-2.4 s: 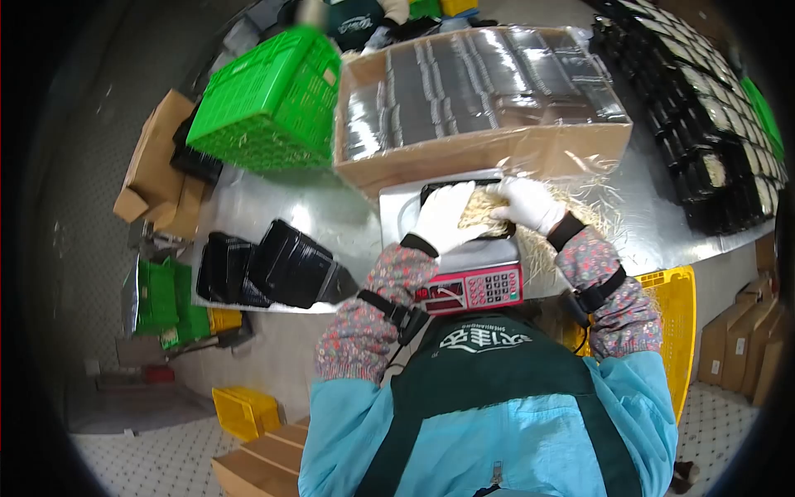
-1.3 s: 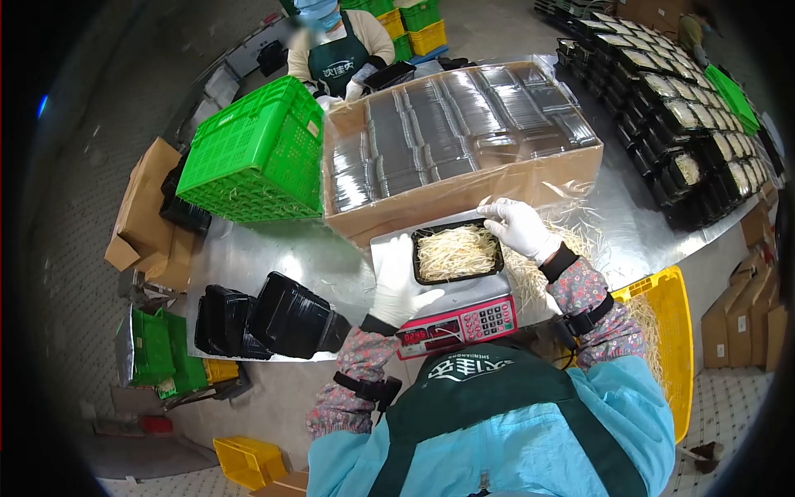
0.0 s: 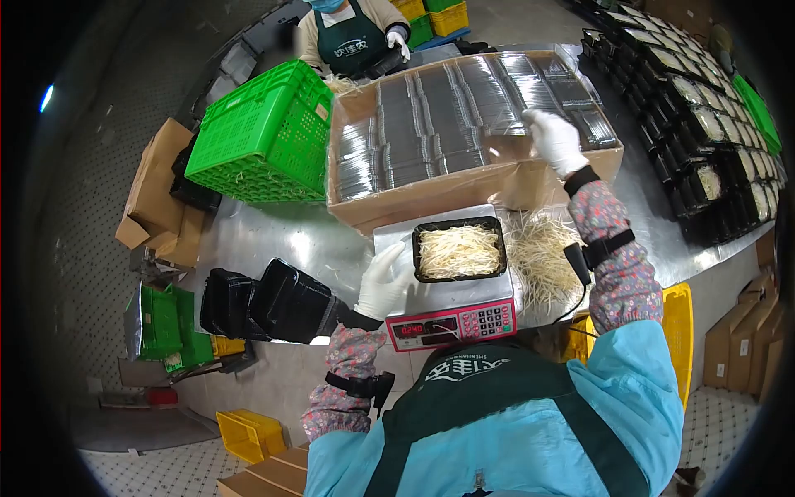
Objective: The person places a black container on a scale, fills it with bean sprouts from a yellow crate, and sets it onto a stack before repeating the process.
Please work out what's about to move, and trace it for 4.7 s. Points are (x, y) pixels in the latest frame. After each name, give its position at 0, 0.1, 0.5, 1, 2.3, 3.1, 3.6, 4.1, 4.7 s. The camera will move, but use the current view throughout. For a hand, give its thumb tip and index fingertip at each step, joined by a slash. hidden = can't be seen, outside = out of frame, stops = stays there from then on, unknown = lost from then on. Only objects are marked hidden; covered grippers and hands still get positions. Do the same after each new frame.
black plastic tray: (458, 250) (458, 250) (458, 250) (460, 249) (439, 247) (620, 231) (725, 177) (739, 199) (757, 236)
black plastic tray: (289, 301) (289, 301) (289, 301) (289, 301) (289, 301) hidden hidden (262, 334) (229, 327)
clear plastic lid: (528, 134) (539, 143) (446, 251) (453, 249) (432, 240) (635, 229) (727, 176) (741, 199) (759, 237)
left hand: (409, 271)/(395, 243) (395, 259)/(382, 237) (416, 257)/(419, 244) (422, 230)/(421, 227) (438, 262)/(465, 275) (457, 230)/(434, 211) (541, 263)/(543, 248) (292, 338)/(256, 337) (246, 344)/(240, 349)
right hand: (534, 126)/(527, 112) (551, 117)/(550, 99) (490, 259)/(491, 219) (491, 222)/(496, 217) (403, 233)/(409, 208) (639, 234)/(631, 238) (728, 193)/(723, 196) (709, 238)/(706, 228) (691, 250)/(680, 225)

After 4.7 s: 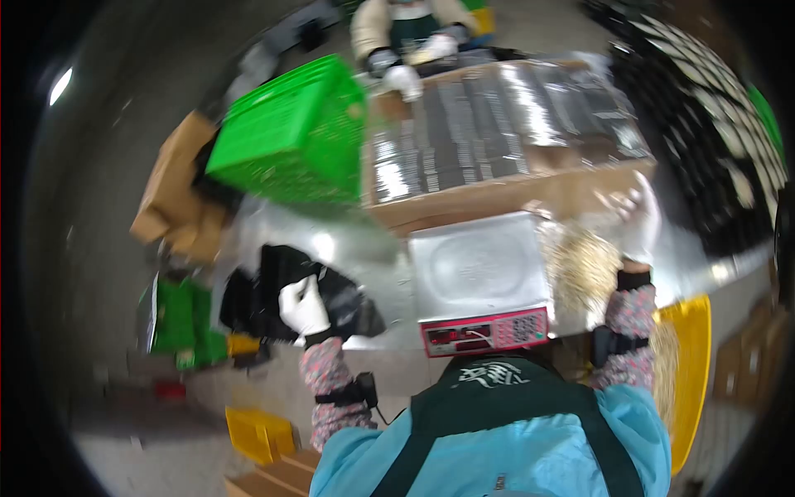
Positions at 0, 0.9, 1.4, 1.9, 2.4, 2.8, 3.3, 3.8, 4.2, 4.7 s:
black plastic tray: (289, 278) (572, 212) (571, 218) stops
handful of bean sprouts: hidden hidden hidden hidden hidden hidden hidden hidden (639, 343) (623, 347)
left hand: (314, 277)/(308, 281) (606, 257)/(613, 248) (643, 298)/(645, 296) (642, 319)/(630, 320) (625, 325)/(625, 311) (623, 325)/(617, 318) (630, 320)/(628, 318) (626, 332)/(619, 322) (654, 334)/(661, 322) (609, 340)/(637, 327)
right hand: (645, 187)/(636, 173) (656, 410)/(669, 423) (657, 414)/(671, 420) (653, 378)/(671, 390) (650, 419)/(659, 425) (636, 355)/(648, 367) (645, 380)/(650, 383) (674, 346)/(674, 351) (661, 337)/(664, 345) (621, 366)/(647, 351)

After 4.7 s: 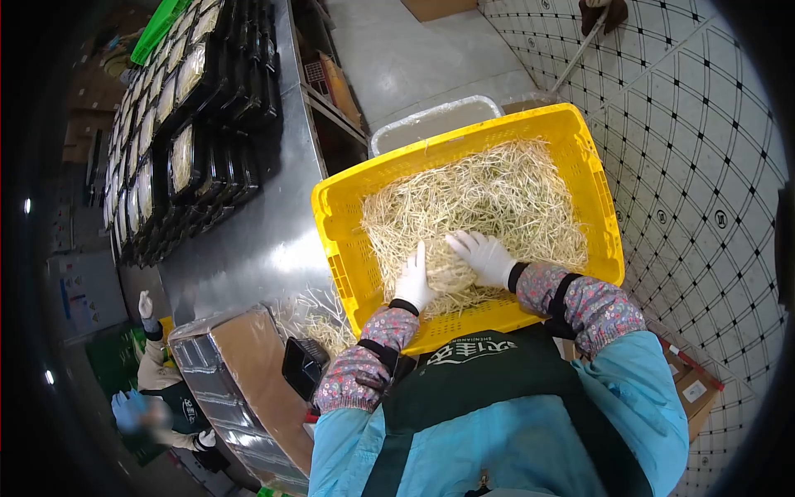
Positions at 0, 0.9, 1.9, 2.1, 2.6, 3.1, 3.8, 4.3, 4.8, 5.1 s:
black plastic tray: (304, 367) (304, 367) (304, 367) (304, 360) (309, 358) (305, 347) (320, 390) (314, 446) (345, 463) (343, 469)
handful of bean sprouts: (447, 273) (456, 252) (420, 249) (420, 290) (424, 246) (427, 269) (425, 280) (318, 441) (340, 469) (341, 473)
left hand: (440, 290)/(418, 245) (447, 270)/(432, 211) (352, 318)/(340, 301) (294, 364)/(281, 355) (290, 392)/(277, 399) (303, 386)/(303, 386) (302, 438)/(293, 432) (323, 459)/(300, 463) (345, 480)/(326, 487) (342, 480)/(326, 480)
right hand: (475, 273)/(451, 236) (477, 252)/(451, 204) (431, 266)/(429, 210) (446, 312)/(421, 258) (450, 268)/(426, 214) (454, 280)/(429, 237) (455, 279)/(426, 245) (330, 437)/(312, 435) (356, 471)/(334, 477) (351, 467)/(319, 472)

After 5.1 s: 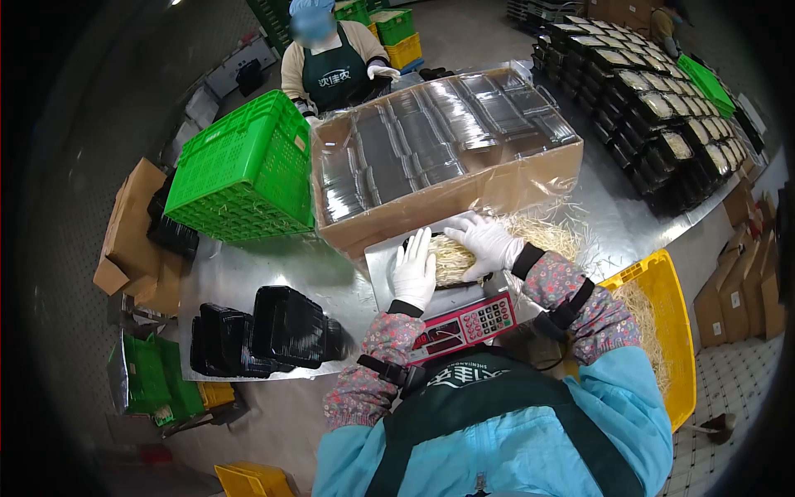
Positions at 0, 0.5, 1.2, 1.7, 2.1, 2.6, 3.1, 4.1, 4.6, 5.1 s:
small pinch of bean sprouts: hidden (503, 231) (450, 219) (502, 225) (529, 228) (477, 201) (461, 237) (444, 240) hidden hidden
left hand: (434, 257)/(428, 234) (436, 260)/(430, 240) (381, 255)/(370, 235) (439, 266)/(433, 244) (419, 238)/(401, 214) (451, 262)/(429, 226) (455, 272)/(442, 239) (447, 279)/(409, 232) (460, 277)/(445, 239) (467, 275)/(445, 236)
right hand: (471, 275)/(451, 229) (500, 236)/(501, 231) (475, 225)/(466, 214) (511, 226)/(509, 222) (535, 227)/(536, 229) (492, 208)/(486, 201) (471, 261)/(464, 239) (461, 241)/(457, 235) (449, 263)/(452, 231) (474, 200)/(472, 185)

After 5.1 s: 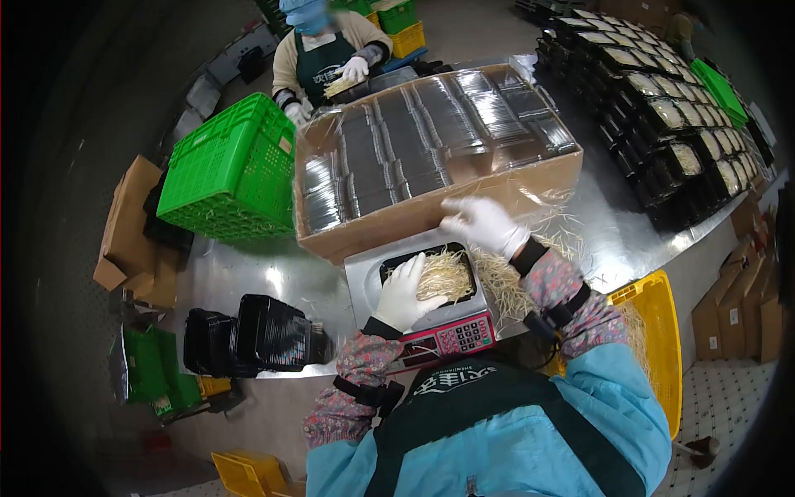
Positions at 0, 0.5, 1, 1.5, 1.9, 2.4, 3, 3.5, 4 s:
black plastic tray: (429, 278) (429, 278) (429, 278) (429, 278) (429, 278) (427, 283) (454, 278) (658, 173) (697, 146)
clear plastic lid: hidden (498, 162) (529, 184) (442, 280) (428, 273) (430, 278) (445, 274) (652, 172) (697, 144)
handful of bean sprouts: (437, 276) (437, 276) (437, 276) (437, 276) (437, 276) (427, 283) (455, 278) (658, 172) (698, 144)
left hand: (441, 298)/(420, 256) (421, 303)/(393, 261) (450, 292)/(436, 253) (404, 301)/(401, 280) (384, 263)/(380, 251) (388, 269)/(386, 269) (416, 308)/(411, 302) (515, 240)/(503, 208) (449, 235)/(437, 222)
right hand: (450, 223)/(450, 203) (501, 165)/(505, 161) (540, 160)/(536, 146) (485, 275)/(479, 248) (452, 248)/(456, 238) (450, 247)/(453, 247) (496, 288)/(504, 282) (678, 192)/(676, 187) (706, 158)/(701, 166)

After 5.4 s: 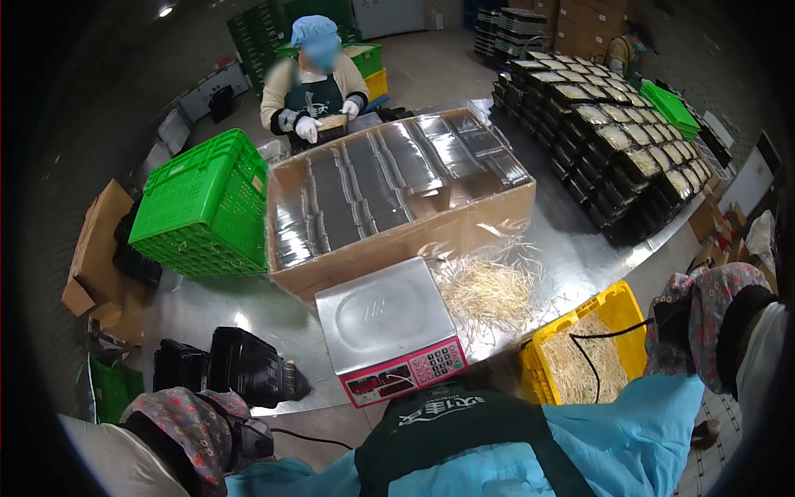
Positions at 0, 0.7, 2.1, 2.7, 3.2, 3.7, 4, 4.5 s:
black plastic tray: (244, 365) (244, 365) (229, 364) (229, 362) (228, 362) (229, 361) (227, 362) (210, 328)

